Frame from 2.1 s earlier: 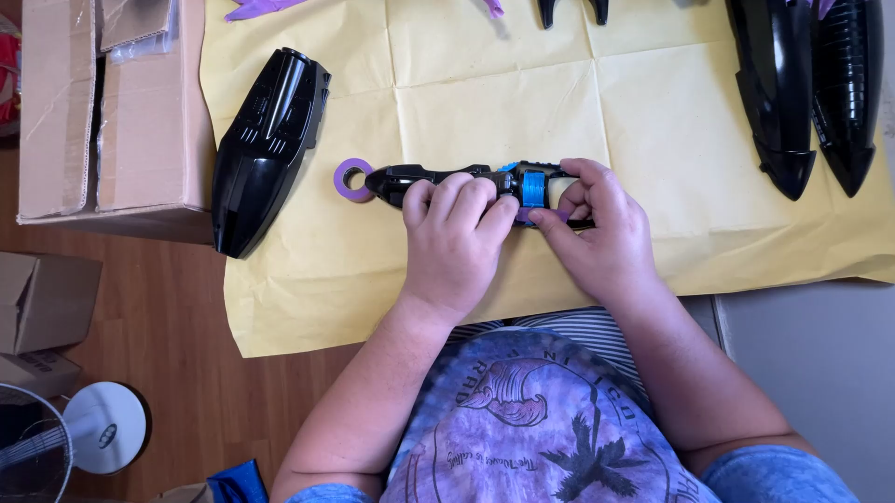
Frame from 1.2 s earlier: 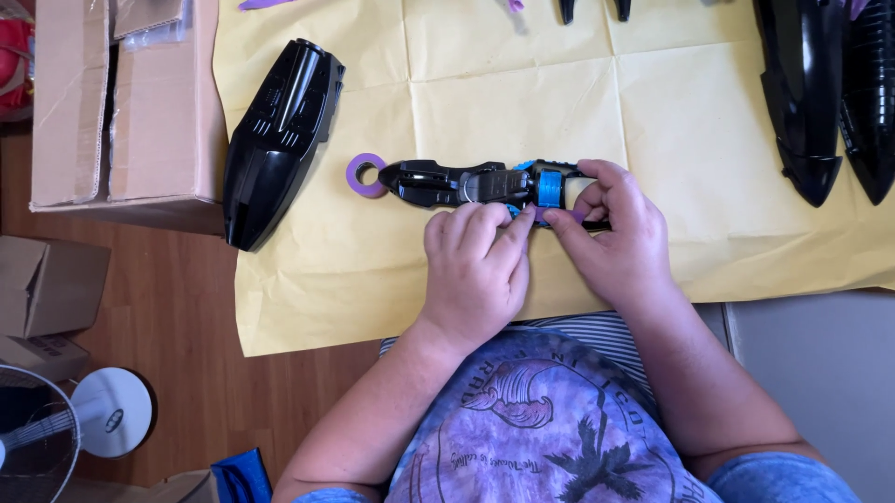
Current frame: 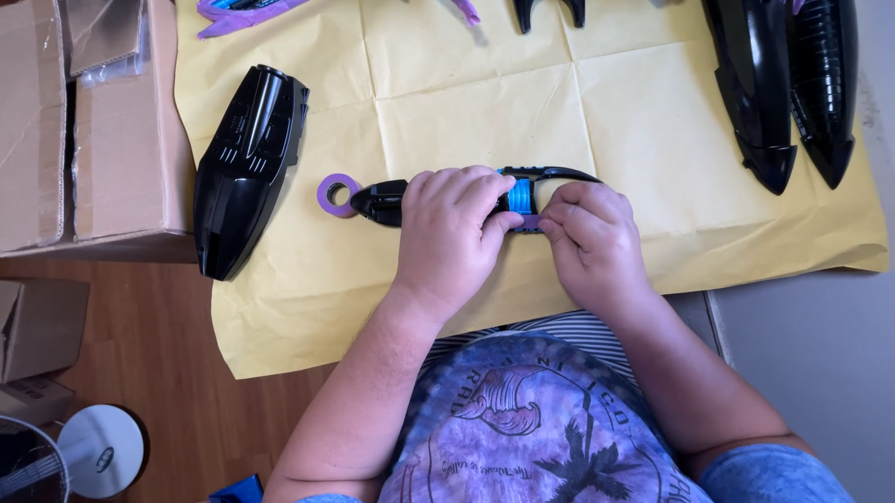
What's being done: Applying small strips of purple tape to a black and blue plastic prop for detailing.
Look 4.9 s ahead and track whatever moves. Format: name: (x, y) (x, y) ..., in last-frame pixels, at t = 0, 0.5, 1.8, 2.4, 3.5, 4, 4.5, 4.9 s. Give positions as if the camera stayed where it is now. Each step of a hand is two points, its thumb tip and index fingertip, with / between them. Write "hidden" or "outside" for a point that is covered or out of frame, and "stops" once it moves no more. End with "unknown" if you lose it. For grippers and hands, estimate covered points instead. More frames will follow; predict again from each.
black and blue pronged plastic prop: (512, 197) (511, 196) (471, 200) (471, 200) (471, 200) (499, 199) (516, 175) (514, 181)
purple tape roll: (337, 194) (337, 194) (422, 282) (404, 274) (355, 231) (346, 156) stops
purple tape strip: (530, 222) (531, 221) (521, 223) (521, 223) (521, 223) (525, 226) (500, 209) (479, 195)
purple tape strip: hidden hidden hidden hidden hidden (622, 159) (563, 264) (573, 254)
left hand: (522, 215)/(511, 181) (513, 220)/(510, 176) (424, 307)/(416, 296) (423, 291)/(406, 285) (368, 232)/(349, 246) (481, 226)/(490, 178) (493, 174)/(507, 152) (470, 250)/(466, 179)
right hand: (542, 213)/(541, 218) (557, 203)/(546, 207) (442, 297)/(440, 271) (545, 280)/(554, 266) (534, 359)/(532, 347) (632, 180)/(673, 107) (568, 301)/(592, 225) (564, 266)/(566, 259)

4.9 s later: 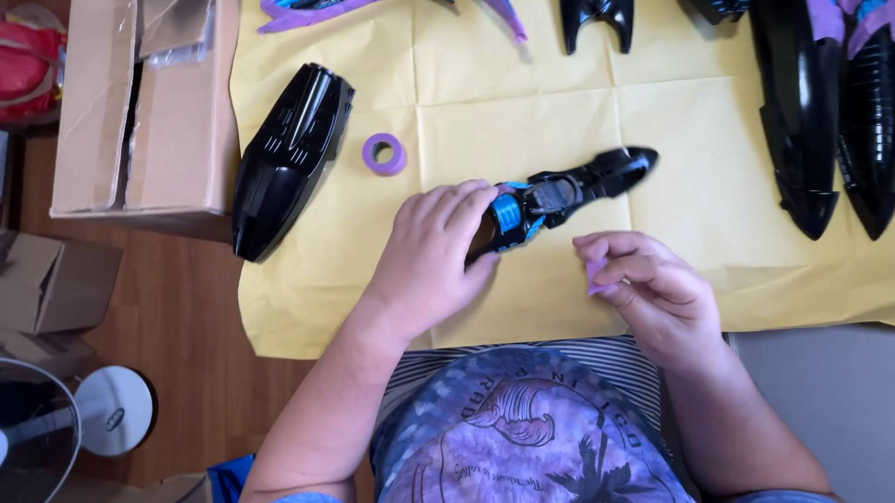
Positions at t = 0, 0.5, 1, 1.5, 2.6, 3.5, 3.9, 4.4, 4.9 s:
purple tape strip: (511, 206) (487, 184) stops
purple tape strip: (597, 275) (516, 284) (511, 265) (497, 236) (496, 231) (498, 231) (498, 231) (491, 229) (499, 231)
left hand: (494, 260)/(498, 189) (520, 291)/(510, 293) (491, 263)/(488, 275) (480, 231)/(471, 246) (474, 230)/(463, 247) (476, 229)/(462, 250) (476, 228)/(461, 250) (474, 233)/(457, 226) (487, 228)/(477, 231)
right hand: (586, 287)/(589, 280) (524, 280)/(518, 283) (530, 257)/(534, 261) (524, 219)/(541, 235) (519, 225)/(531, 237) (519, 223)/(529, 236) (519, 223)/(529, 235) (514, 224)/(529, 235) (511, 224)/(546, 191)

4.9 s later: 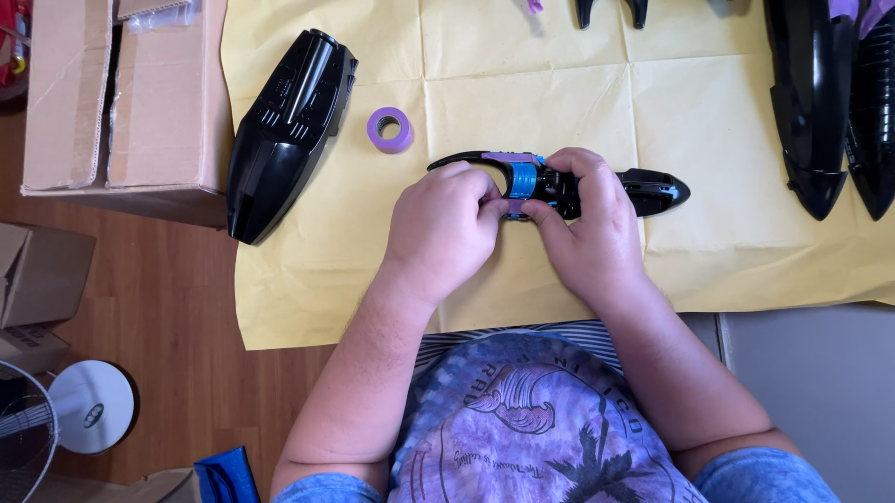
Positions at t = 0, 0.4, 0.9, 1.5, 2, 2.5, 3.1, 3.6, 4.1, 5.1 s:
black and blue pronged plastic prop: (554, 184) (555, 183) (556, 184) (547, 182) (529, 188) (545, 186) (545, 198) stops
purple tape strip: (513, 208) (520, 206) (528, 214) (520, 217) (519, 219) (519, 216) (517, 221) (515, 222) (518, 224) (511, 228)
left hand: (499, 205)/(490, 209) (500, 204)/(493, 205) (506, 211)/(499, 218) (503, 214)/(494, 217) (504, 215)/(491, 222) (504, 214)/(491, 221) (504, 216)/(491, 224) (492, 220)/(477, 200) (501, 218)/(489, 228) (502, 229)/(493, 236)
right hand: (525, 202)/(563, 166) (544, 196)/(551, 162) (554, 208)/(560, 201) (535, 205)/(545, 209) (534, 208)/(541, 206) (538, 211)/(542, 205) (525, 206)/(542, 185) (532, 205)/(542, 180) (532, 205)/(541, 181) (524, 215)/(540, 178)

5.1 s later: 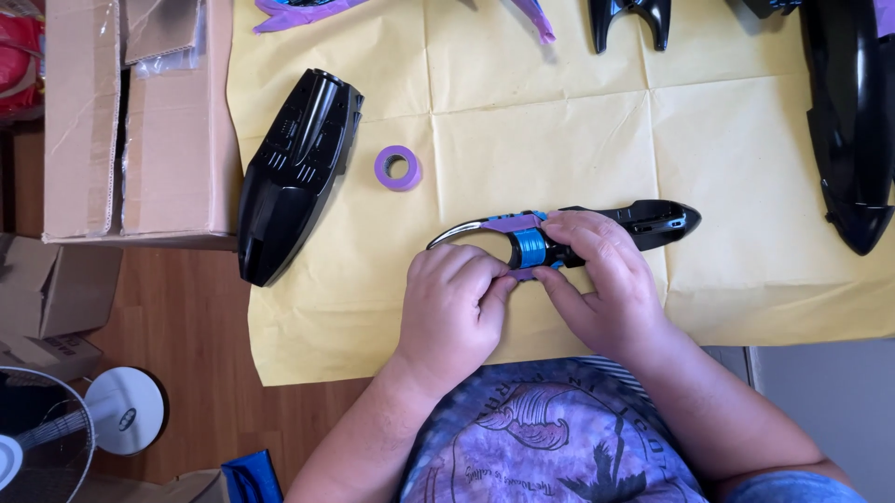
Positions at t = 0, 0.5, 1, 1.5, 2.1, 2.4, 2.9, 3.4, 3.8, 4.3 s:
black and blue pronged plastic prop: (555, 247) (565, 242) (572, 226) (587, 224) stops
purple tape roll: (397, 168) (397, 168) (430, 208) (515, 306) (504, 305) (509, 319) (492, 336) (465, 331) (478, 350) (416, 267)
purple tape strip: (522, 274) (518, 268) (537, 261) stops
left hand: (512, 274)/(502, 282) (469, 263)/(479, 250) (441, 229)/(429, 218) (536, 338)/(520, 323) (525, 333)/(504, 320) (538, 347)/(503, 339) (515, 366)/(489, 352) (491, 365)/(461, 350) (504, 381)/(466, 378) (431, 286)/(415, 290)
right hand: (535, 260)/(550, 226) (540, 257)/(559, 218) (591, 249)/(583, 217) (547, 314)/(552, 316) (608, 340)/(618, 286) (535, 340)/(541, 335) (543, 360)/(542, 362) (552, 345)/(569, 295) (512, 368)/(513, 355) (527, 468)/(522, 456)

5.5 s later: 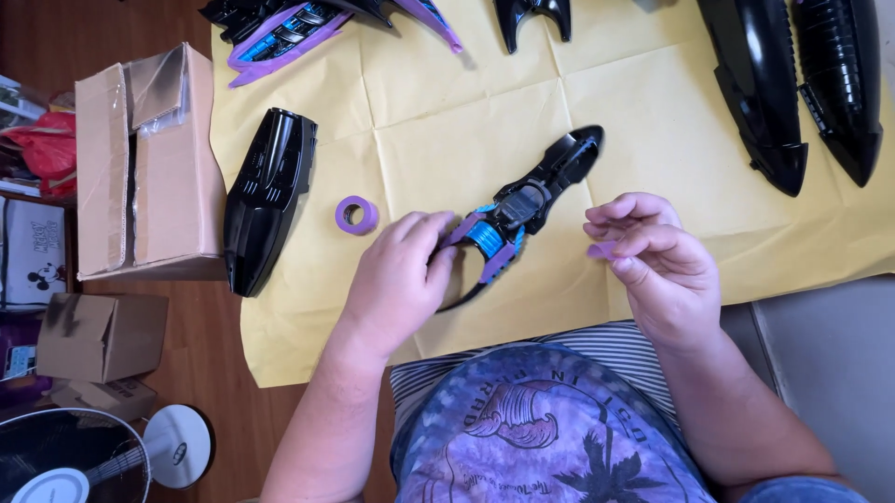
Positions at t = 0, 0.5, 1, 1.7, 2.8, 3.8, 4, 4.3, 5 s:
black and blue pronged plastic prop: (519, 208) (520, 220) (513, 232) (501, 261) (483, 280) (487, 279) (487, 279) (485, 280) (462, 246)
purple tape strip: (603, 251) (565, 262) (546, 255) (541, 267) (476, 311) (477, 312) (477, 311) (488, 296) (478, 271)
left hand: (452, 249)/(454, 217) (449, 270)/(451, 249) (473, 252)/(485, 250) (490, 296)/(490, 234) (465, 289)/(503, 283) (469, 289)/(505, 268) (468, 288)/(505, 265) (474, 292)/(504, 254) (449, 281)/(470, 239)
right hand: (609, 256)/(613, 255) (571, 243)/(574, 235) (545, 235)/(545, 196) (553, 240)/(558, 232) (487, 289)/(487, 299) (485, 288)/(488, 298) (485, 291)/(489, 295) (491, 292)/(476, 261) (501, 265)/(510, 263)

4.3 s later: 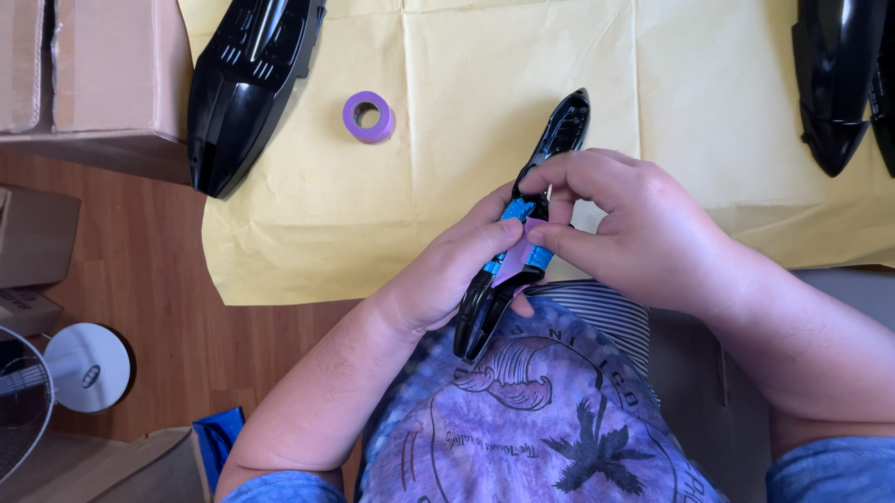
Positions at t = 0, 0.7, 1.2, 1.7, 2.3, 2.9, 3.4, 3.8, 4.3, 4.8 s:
black and blue pronged plastic prop: (520, 214) (507, 168) (494, 164) (488, 163) (486, 161) (488, 164) stops
purple tape strip: (529, 231) (531, 198) (522, 194) (514, 196) (511, 196) (509, 193) (512, 194) (510, 193) (532, 195) (511, 192)
left hand: (520, 222)/(546, 187) (501, 203)/(517, 162) (500, 202)/(499, 149) (495, 201)/(481, 136) (496, 202)/(477, 138) (489, 198)/(490, 143) (490, 197)/(499, 156) (488, 196)/(497, 154) (488, 202)/(484, 137) (506, 208)/(497, 161)
right hand: (537, 225)/(524, 188) (570, 191)/(567, 194) (544, 190)/(544, 204) (544, 189)/(545, 205) (542, 189)/(541, 197) (529, 189)/(544, 200) (531, 187)/(546, 203) (531, 186)/(545, 207) (510, 202)/(547, 195) (540, 184)/(541, 197)

